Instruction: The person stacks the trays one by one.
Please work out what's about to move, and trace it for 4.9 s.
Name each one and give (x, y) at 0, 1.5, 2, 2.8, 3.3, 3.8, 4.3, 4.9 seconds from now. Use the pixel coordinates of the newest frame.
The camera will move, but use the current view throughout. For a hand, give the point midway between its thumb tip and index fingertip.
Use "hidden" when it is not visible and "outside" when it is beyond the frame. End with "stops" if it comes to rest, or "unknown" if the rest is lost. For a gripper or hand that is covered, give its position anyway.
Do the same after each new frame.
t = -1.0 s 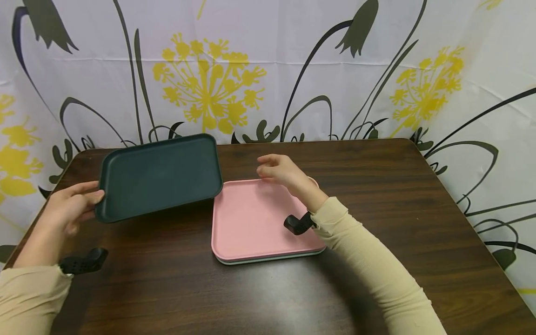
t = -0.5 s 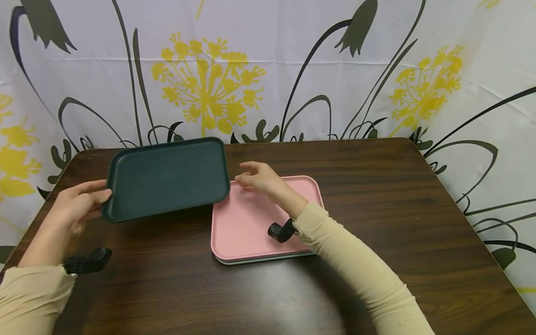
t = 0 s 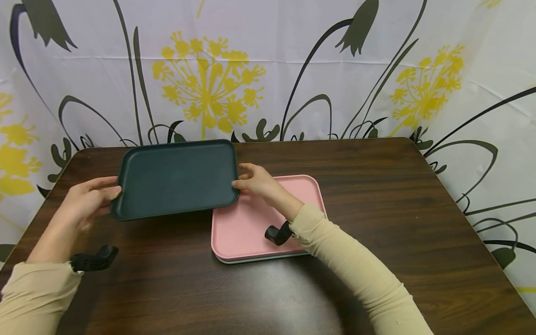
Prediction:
dark green tray: (177, 180) (206, 177) (222, 176) (246, 181) (256, 185) (263, 190) (266, 192) (269, 196)
right hand: (227, 173) (253, 169) (268, 169) (290, 173) (298, 177) (303, 182) (306, 185) (308, 189)

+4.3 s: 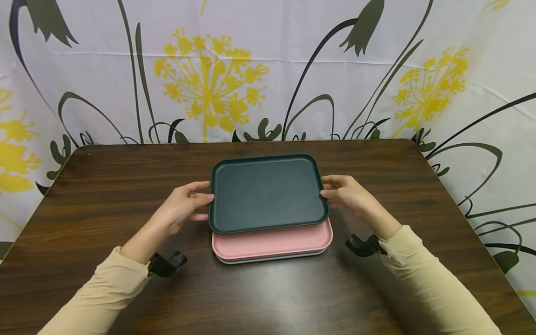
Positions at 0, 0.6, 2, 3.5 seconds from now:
dark green tray: (268, 193) (271, 196) (273, 207) (271, 214)
right hand: (308, 186) (310, 190) (312, 199) (312, 203)

